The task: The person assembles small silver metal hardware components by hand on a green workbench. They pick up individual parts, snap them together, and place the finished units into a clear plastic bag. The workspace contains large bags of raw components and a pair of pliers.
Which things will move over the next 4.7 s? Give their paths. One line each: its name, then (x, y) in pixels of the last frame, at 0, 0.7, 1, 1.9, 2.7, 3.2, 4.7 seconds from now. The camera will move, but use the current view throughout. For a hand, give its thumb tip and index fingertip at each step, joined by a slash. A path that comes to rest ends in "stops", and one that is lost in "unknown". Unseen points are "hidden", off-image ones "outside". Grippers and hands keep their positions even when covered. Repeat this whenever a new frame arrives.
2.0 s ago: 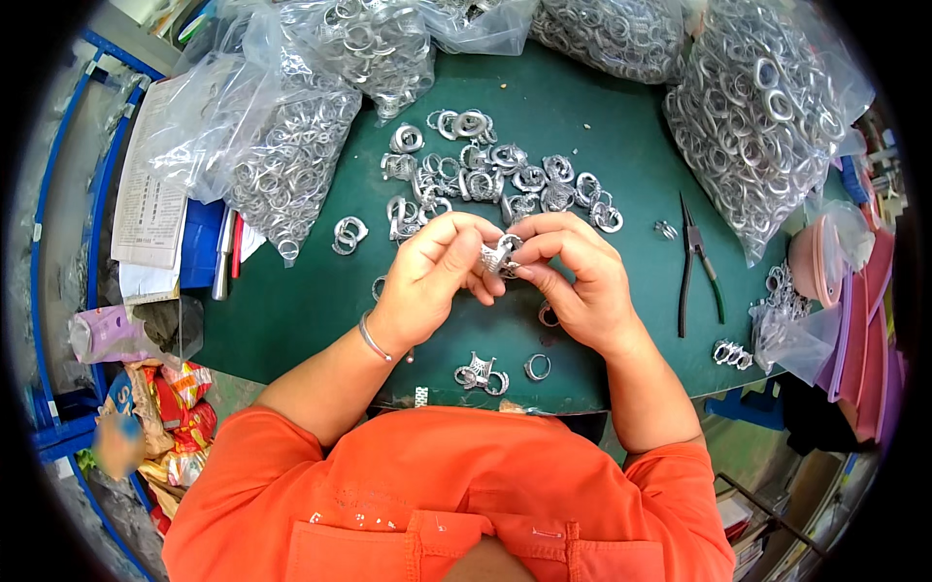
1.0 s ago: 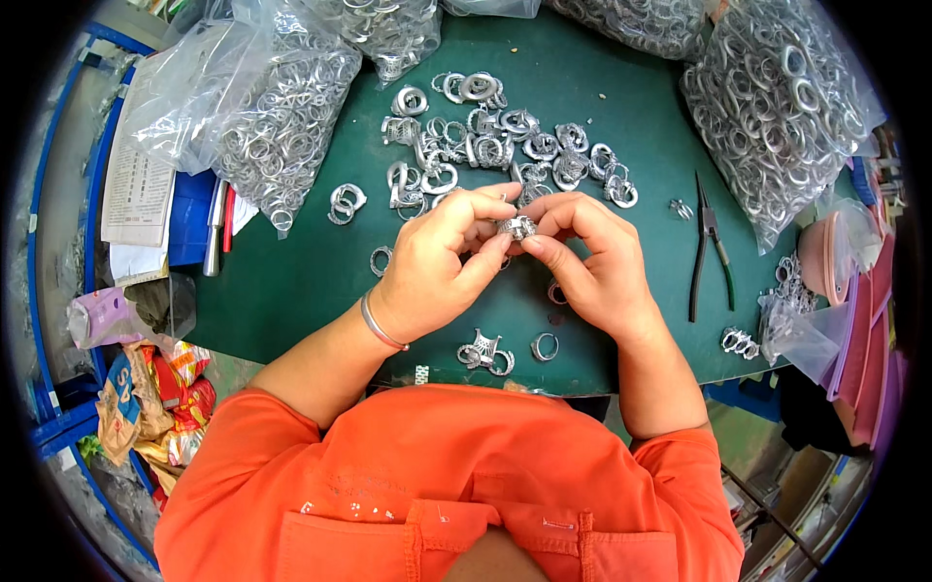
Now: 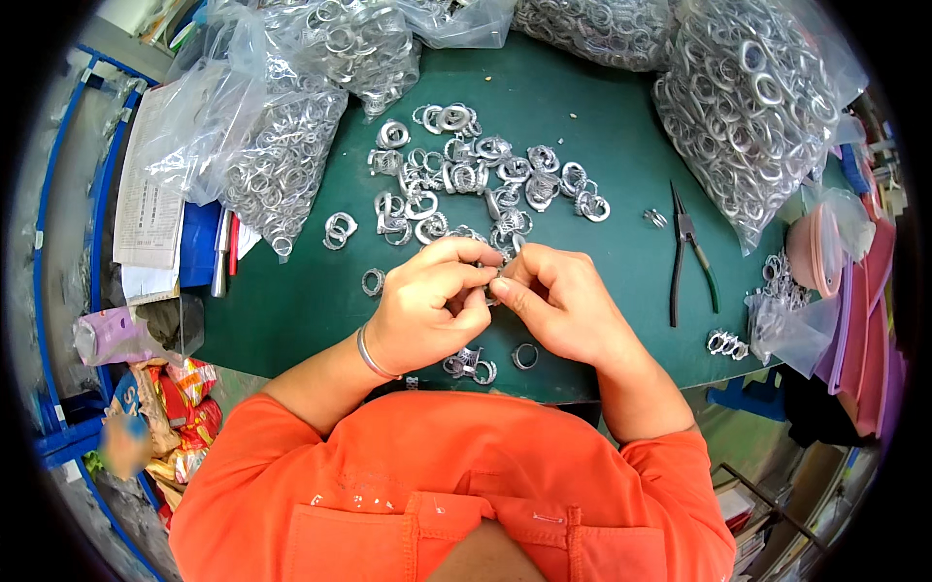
interlocked silver rings: hidden hidden (524, 216) (501, 255) (499, 253) (503, 253) (497, 264)
left hand: (476, 287)/(491, 276) (480, 287)/(490, 249) (480, 275)/(480, 241) (498, 282)/(497, 235) (479, 253)/(480, 238) (475, 253)/(473, 240) (486, 271)/(484, 253)
right hand: (498, 287)/(521, 293) (517, 232)/(525, 223) (545, 226)/(546, 210) (516, 261)/(506, 240) (506, 271)/(509, 240) (511, 264)/(512, 245) (516, 253)/(513, 243)

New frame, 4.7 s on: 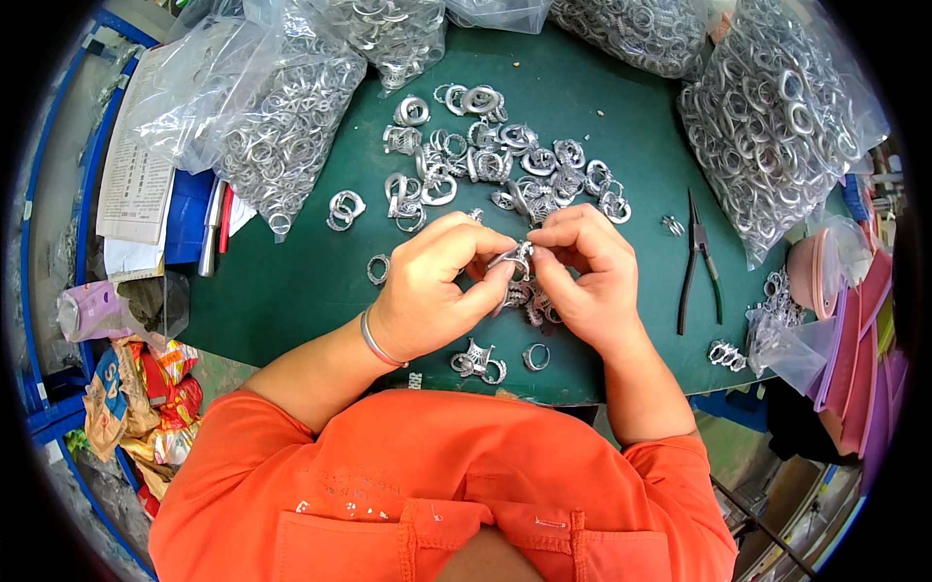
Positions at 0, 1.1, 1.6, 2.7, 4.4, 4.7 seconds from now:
interlocked silver rings: (517, 259) (521, 268) (518, 283) (510, 281) (497, 240) (472, 244)
left hand: (505, 265)/(507, 246) (500, 261)/(504, 257) (504, 277)/(511, 265) (488, 259)/(504, 250) (468, 215)/(483, 212) (409, 227)/(449, 198)
right hand: (536, 249)/(535, 238) (535, 279)/(553, 270) (533, 292)/(547, 283) (541, 269)/(535, 258) (503, 285)/(509, 233) (524, 258)/(526, 223)

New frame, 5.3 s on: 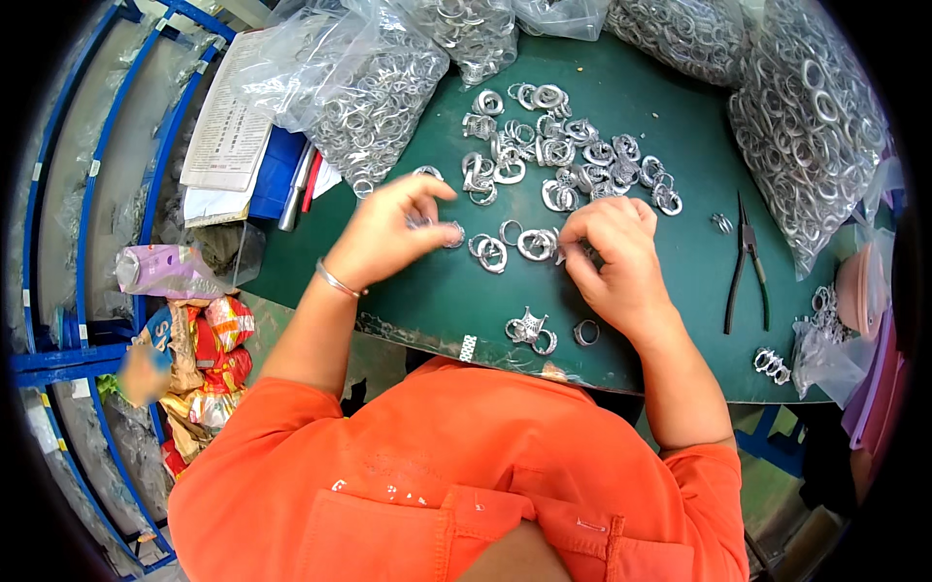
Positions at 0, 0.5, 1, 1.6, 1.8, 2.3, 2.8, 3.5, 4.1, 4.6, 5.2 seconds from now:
linked silver ring parts: (539, 244) (534, 264) (552, 243) (557, 226) (558, 227) (568, 223) (620, 212) (647, 155) hidden hidden hidden
handful of silver rings: (578, 160) (578, 160) (578, 160) (578, 160) (578, 160) (578, 160) (578, 160) (578, 160) (578, 160) (574, 204) (653, 27)
left hand: (448, 239)/(449, 205) (483, 213)/(484, 193) (553, 266)/(567, 219) (539, 211)/(548, 194) (540, 212)/(545, 199) (554, 235)/(552, 214) (496, 162)/(532, 165) (542, 265)/(540, 242) (552, 224)/(541, 156) (536, 213)/(557, 167) (604, 16)/outside
right hand: (571, 250)/(569, 237) (558, 267)/(548, 254) (570, 241)/(572, 222) (577, 249)/(579, 225) (575, 254)/(571, 227) (576, 237)/(588, 211) (645, 202)/(614, 190) (645, 139)/(633, 167) (606, 82)/(601, 43) (579, 235)/(580, 171) (635, 73)/outside

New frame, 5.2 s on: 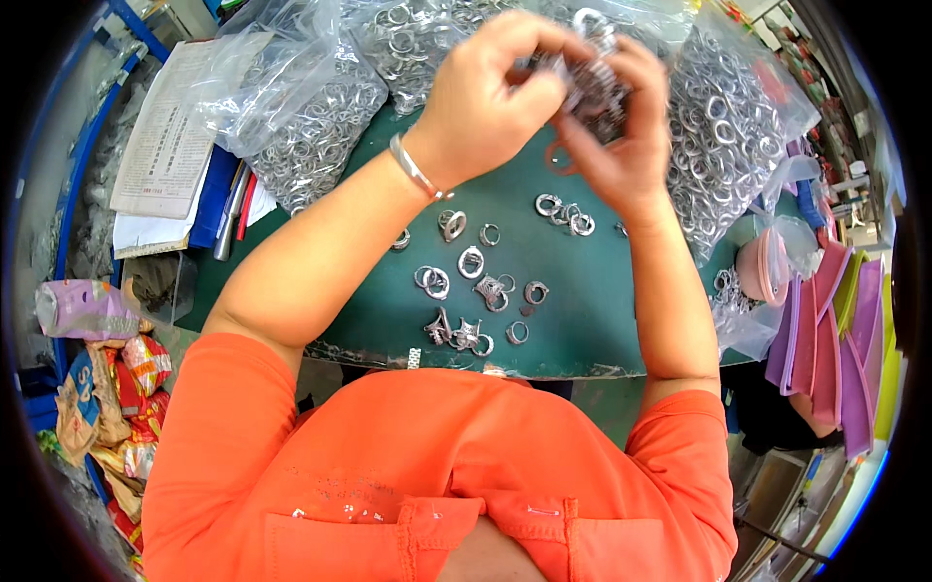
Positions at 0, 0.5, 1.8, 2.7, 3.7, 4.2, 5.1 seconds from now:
single silver ring: (453, 224) (444, 229) outside hidden hidden hidden hidden
tangled silver ring parts: hidden hidden (473, 255) (470, 233) (479, 230) (489, 234) (451, 198)
left hand: (546, 72)/(575, 56) (442, 240)/(450, 222) (408, 24)/outside (466, 246)/(471, 216) (475, 243)/(475, 206) (480, 254)/(479, 228) (442, 195)/(448, 178)
right hand: (560, 117)/(589, 58) (544, 226)/(553, 203) (499, 245)/(502, 235) (482, 252)/(487, 235) (492, 252)/(499, 231) (498, 249)/(507, 224) outside

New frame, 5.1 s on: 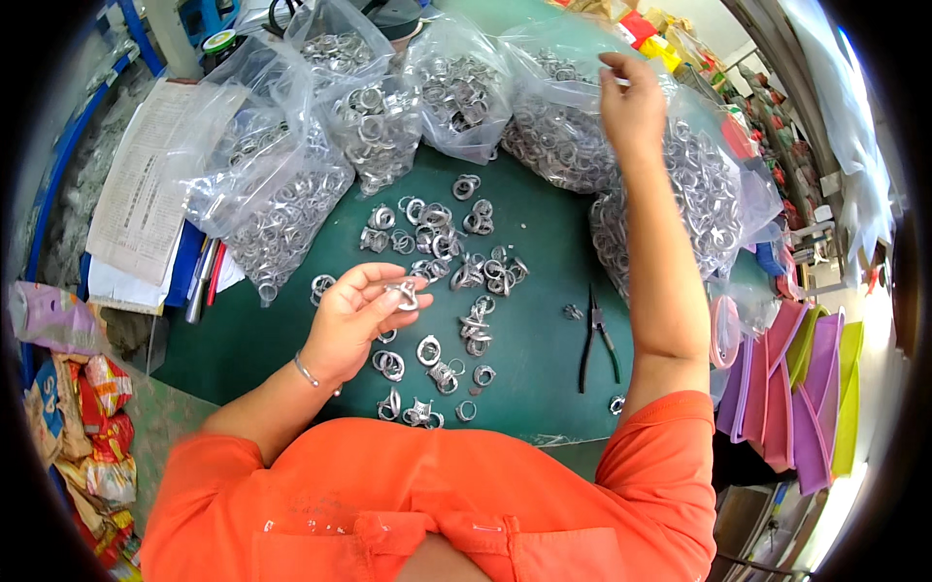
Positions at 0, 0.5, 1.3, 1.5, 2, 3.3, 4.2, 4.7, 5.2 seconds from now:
ornate silver ring cluster: hidden hidden hidden (397, 303) (393, 312) (417, 304) (443, 324) (444, 309) (436, 314)
single silver ring: hidden hidden (491, 254) (479, 271) hidden hidden hidden hidden hidden
left hand: (395, 290)/(402, 269) (390, 294)/(390, 259) (394, 307)/(393, 295) (385, 301)/(386, 294) (385, 313)/(397, 296) (409, 302)/(408, 300) (424, 315)/(434, 306) (424, 312)/(434, 301) (419, 300)/(431, 300)
right hand: (603, 71)/(603, 60) (714, 131)/(717, 115) (480, 262)/(485, 252) (484, 278)/(488, 269) (459, 277)/(460, 266) (426, 317)/(437, 309) (446, 340)/(448, 307) (445, 328)/(452, 293) (447, 322)/(443, 300)

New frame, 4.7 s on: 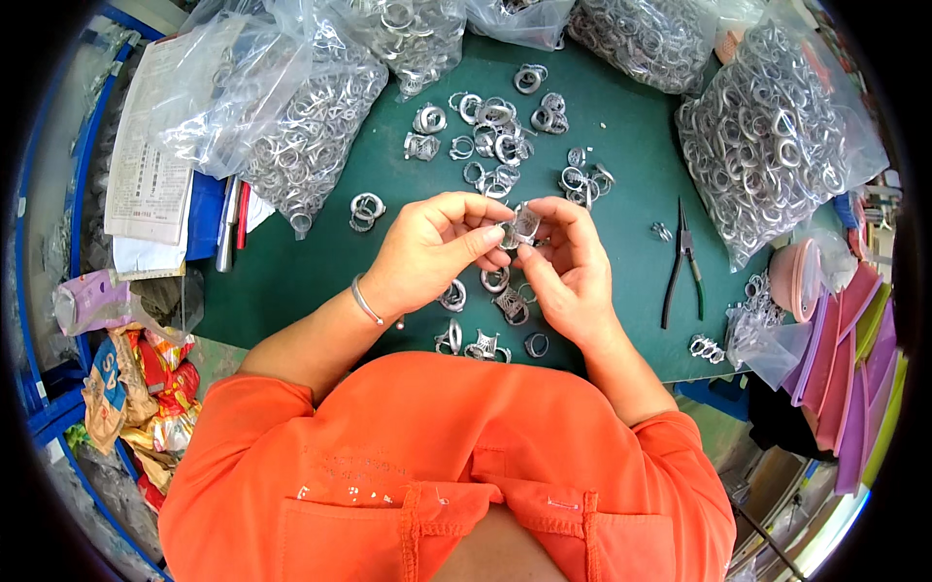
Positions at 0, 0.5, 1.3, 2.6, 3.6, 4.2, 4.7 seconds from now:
ornate silver ring cluster: (518, 227) (509, 234) (514, 221) (508, 251) (485, 230) hidden hidden
small silver ring piece: hidden hidden hidden hidden (519, 220) (586, 117) hidden
left hand: (494, 230)/(507, 217) (487, 216)/(503, 216) (502, 240)/(504, 237) (498, 262)/(507, 239) (487, 220)/(479, 218) (483, 302)/(490, 262) (448, 351)/(465, 304)
right hand: (519, 250)/(529, 208) (523, 244)/(517, 215) (513, 251)/(519, 232) (521, 262)/(533, 263) (516, 239)/(530, 215) (588, 133)/(612, 131) (549, 123)/(550, 104)

